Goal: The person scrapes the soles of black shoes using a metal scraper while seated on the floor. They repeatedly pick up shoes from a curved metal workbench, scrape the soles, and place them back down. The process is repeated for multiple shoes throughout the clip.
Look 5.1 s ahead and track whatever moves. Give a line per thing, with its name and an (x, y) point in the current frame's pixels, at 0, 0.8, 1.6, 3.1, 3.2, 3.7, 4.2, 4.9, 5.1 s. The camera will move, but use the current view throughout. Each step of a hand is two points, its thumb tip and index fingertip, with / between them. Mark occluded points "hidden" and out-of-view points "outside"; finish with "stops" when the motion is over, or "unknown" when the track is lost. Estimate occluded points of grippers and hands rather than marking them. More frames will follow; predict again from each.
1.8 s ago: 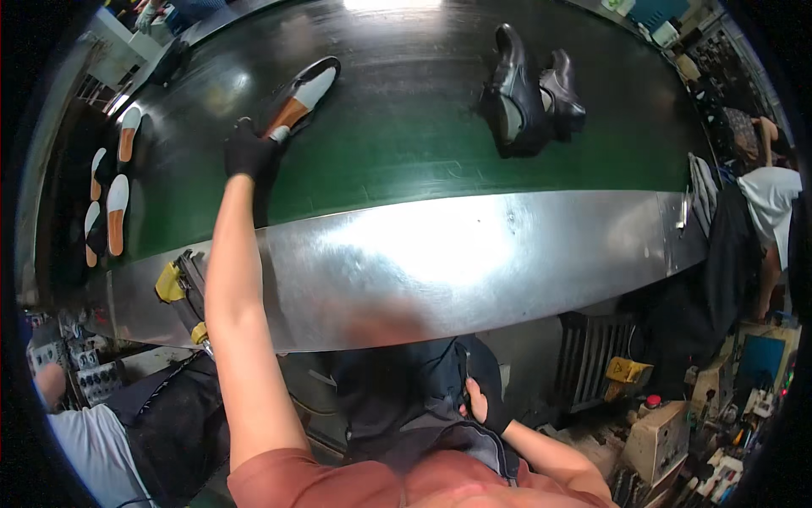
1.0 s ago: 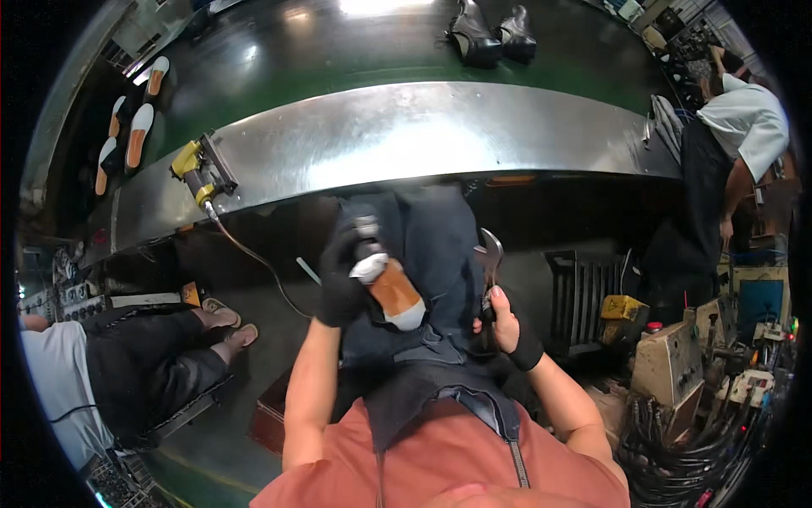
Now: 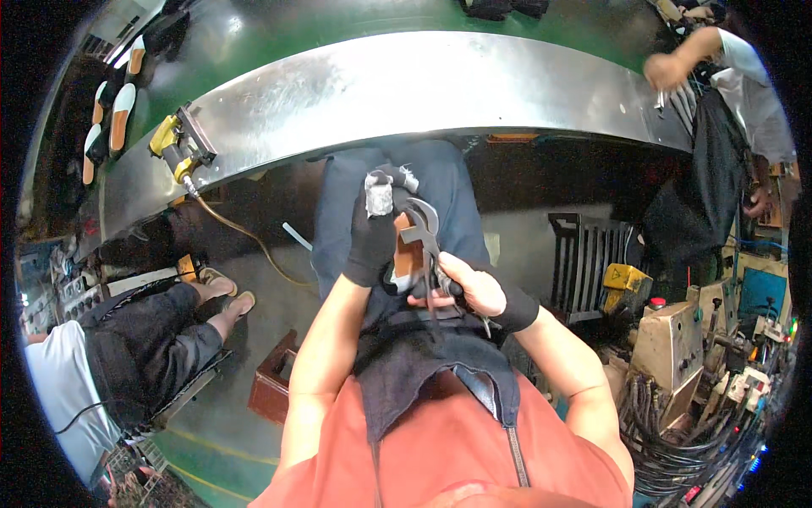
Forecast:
metal lasting pliers (scraper tool): (425, 241) hidden (437, 239) (459, 285) (448, 295) (419, 354) (425, 336) (423, 246) (427, 269)
black shoe with tan and white sole: (406, 244) (423, 296) (427, 235) (423, 231) stops
left hand: (377, 183)/(406, 192) (391, 269)/(396, 249) (407, 262)/(405, 230) (425, 268)/(401, 260) (424, 271)/(399, 259) (431, 287)/(401, 262) (434, 300)/(398, 262) (433, 289)/(403, 260) (434, 291)/(403, 262)
right hand: (441, 266)/(423, 291) (442, 333)/(430, 326) (456, 253)/(476, 257) (474, 294)/(489, 292) (469, 304)/(483, 292) (440, 339)/(446, 315) (450, 324)/(462, 305) (448, 267)/(454, 271) (446, 282)/(454, 282)

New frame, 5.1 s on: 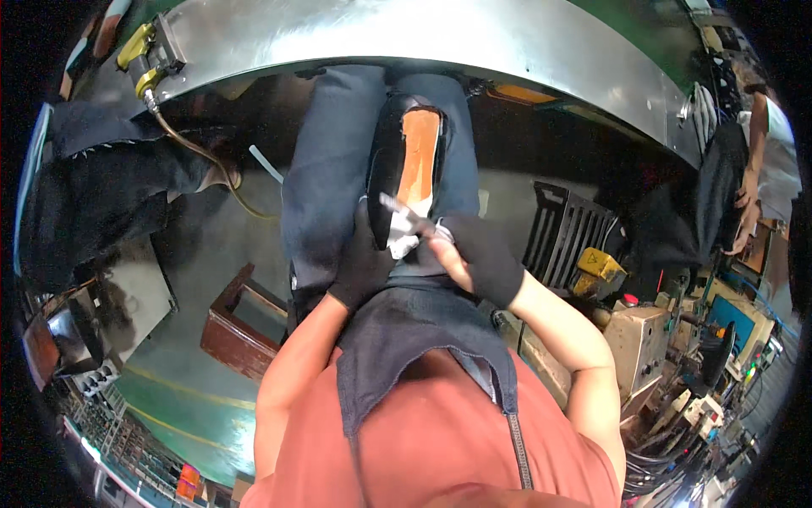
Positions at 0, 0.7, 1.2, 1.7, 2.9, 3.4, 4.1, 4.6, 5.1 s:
metal lasting pliers (scraper tool): (412, 218) (497, 224) (436, 213) (412, 227) (472, 187) (450, 216) (447, 179) (445, 191) (460, 181)
black shoe with tan and white sole: (410, 171) (392, 175) (413, 159) (395, 156) (406, 161) outside outside stops
left hand: (413, 243)/(383, 205) (398, 186)/(361, 130) (394, 195)/(397, 172) (366, 179)/(374, 172) (424, 210)/(404, 151) outside outside outside (321, 63)/(333, 46)
right hand: (434, 238)/(441, 238) (506, 247)/(493, 264) (456, 223)/(468, 218) (440, 251)/(447, 239) (489, 215)/(494, 215) (457, 216)/(430, 250) (454, 180)/(431, 211) (453, 190)/(431, 202) (465, 185)/(440, 207)

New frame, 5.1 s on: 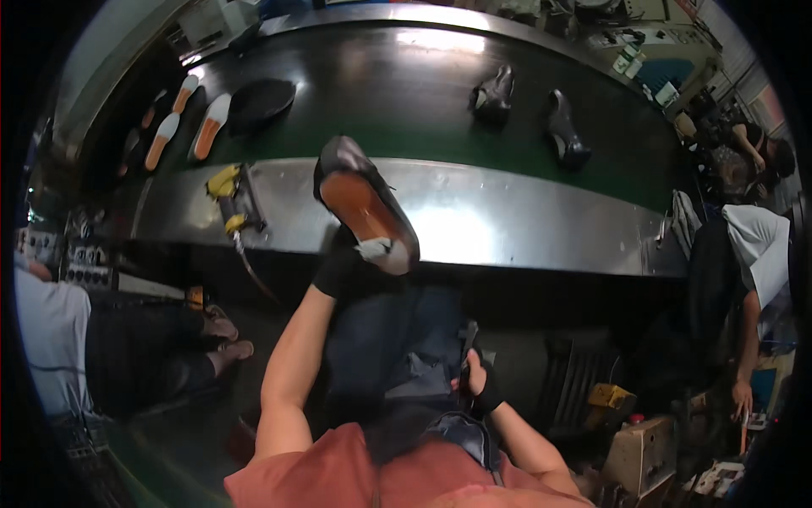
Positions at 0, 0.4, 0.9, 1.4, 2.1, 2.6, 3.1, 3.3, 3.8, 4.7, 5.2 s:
metal lasting pliers (scraper tool): (468, 345) (466, 330) (431, 344) (425, 330) (438, 334) (448, 337) (443, 342) (437, 345) (457, 344) (454, 362) (439, 378)
black shoe with tan and white sole: (365, 207) (392, 363) (420, 334) (420, 336) (406, 381) (412, 344) (430, 346) (429, 344) (423, 339) (433, 338) (434, 336)
left hand: (368, 253)/(377, 240) (408, 380)/(373, 317) (422, 275)/(430, 279) (414, 285)/(433, 295) (415, 377)/(420, 367) (400, 322)/(390, 304) (402, 374)/(405, 339) (397, 364)/(403, 338) (423, 333)/(409, 312) (410, 383)/(410, 367) (430, 388)/(405, 353)
right hand: (471, 349)/(453, 365) (468, 350)/(450, 357) (440, 362)/(422, 376) (428, 352)/(420, 364) (426, 446)/(421, 428) (449, 360)/(435, 376) (459, 356)/(470, 361) (449, 359)/(465, 359) (481, 362)/(499, 356) (464, 375)/(477, 381) (448, 390)/(456, 387)

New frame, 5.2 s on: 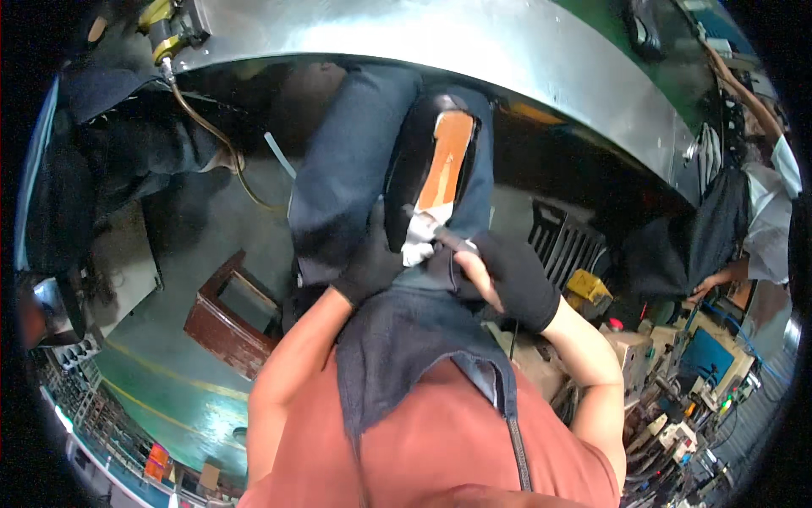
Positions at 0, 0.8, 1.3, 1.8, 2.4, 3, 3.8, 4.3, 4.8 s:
metal lasting pliers (scraper tool): (444, 236) (473, 225) (453, 225) (433, 244) (479, 234) (484, 225) (442, 183) (454, 168) (496, 231)
black shoe with tan and white sole: (434, 175) (440, 172) (421, 154) (414, 159) (417, 165) (414, 165) outside stops
black shoe with tan and white sole: hidden hidden hidden hidden hidden hidden outside outside (410, 190)
left hand: (422, 245)/(391, 195) (421, 225)/(406, 177) (419, 197)/(397, 157) (387, 162)/(394, 164) (408, 157)/(426, 153) (427, 207)/(418, 170) outside outside (428, 161)/(436, 114)
right hand: (458, 256)/(465, 251) (486, 249)/(482, 254) (476, 244)/(491, 238) (460, 260)/(472, 252) (496, 256)/(506, 259) (493, 250)/(475, 261) (452, 181)/(431, 205) (467, 175)/(437, 190) (497, 252)/(459, 267)

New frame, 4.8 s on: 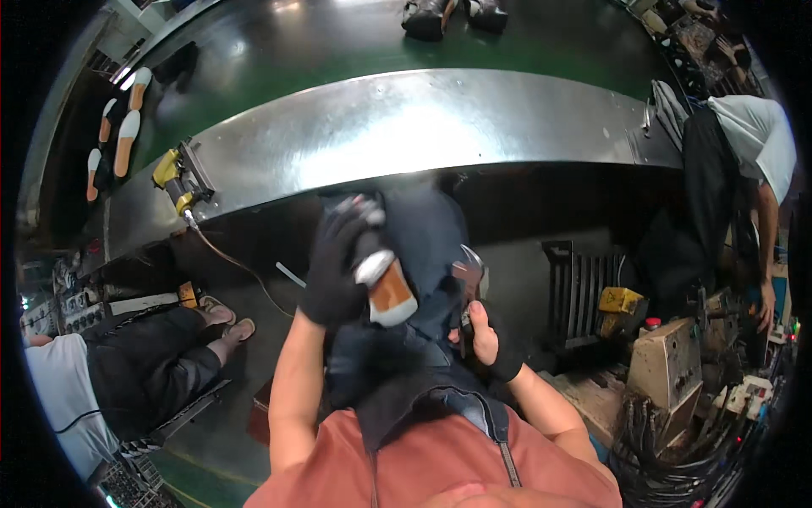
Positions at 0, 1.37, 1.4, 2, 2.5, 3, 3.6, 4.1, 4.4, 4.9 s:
metal lasting pliers (scraper tool): (469, 286) hidden hidden (443, 243) (448, 282) (427, 297) (439, 311) (438, 304) (430, 292) (454, 279)
black shoe with tan and white sole: (383, 277) (402, 332) (402, 332) (405, 258) (422, 262) (409, 263) stops
left hand: (380, 252)/(372, 217) (380, 303)/(386, 272) (374, 287)/(385, 264) (393, 268)/(377, 248) (408, 257)/(387, 229) (414, 309)/(381, 276) (410, 300)/(397, 287) (401, 314)/(388, 299) (419, 314)/(388, 285) (418, 320)/(379, 291)
right hand: (473, 303)/(451, 326) (441, 387)/(436, 366) (439, 381)/(435, 362) (453, 251)/(448, 263) (460, 275)/(476, 290) (444, 312)/(452, 312) (455, 318)/(466, 317) (455, 321)/(466, 324) (444, 314)/(448, 312) (459, 299)/(451, 312)

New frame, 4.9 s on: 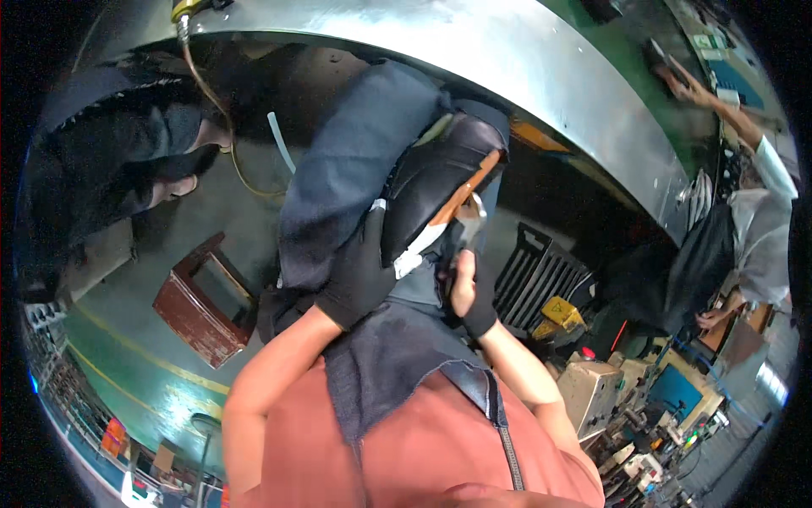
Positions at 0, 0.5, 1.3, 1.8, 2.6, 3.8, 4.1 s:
metal lasting pliers (scraper tool): (468, 229) (501, 229) (444, 222) (536, 247) (453, 222) (471, 207) (426, 219)
black shoe with tan and white sole: (441, 188) (448, 165) (448, 173) (351, 197) (453, 161) (454, 169) (449, 171)
left hand: (413, 256)/(381, 203) (392, 239)/(423, 211) (380, 246)/(386, 219) (369, 217)/(334, 138) (416, 197)/(403, 155) (437, 180)/(431, 144) (428, 217)/(428, 152)
right hand: (466, 254)/(446, 260) (501, 262)/(482, 278) (458, 250)/(465, 264) (542, 273)/(516, 290) (474, 246)/(492, 253) (486, 230)/(496, 237) (453, 254)/(473, 239)

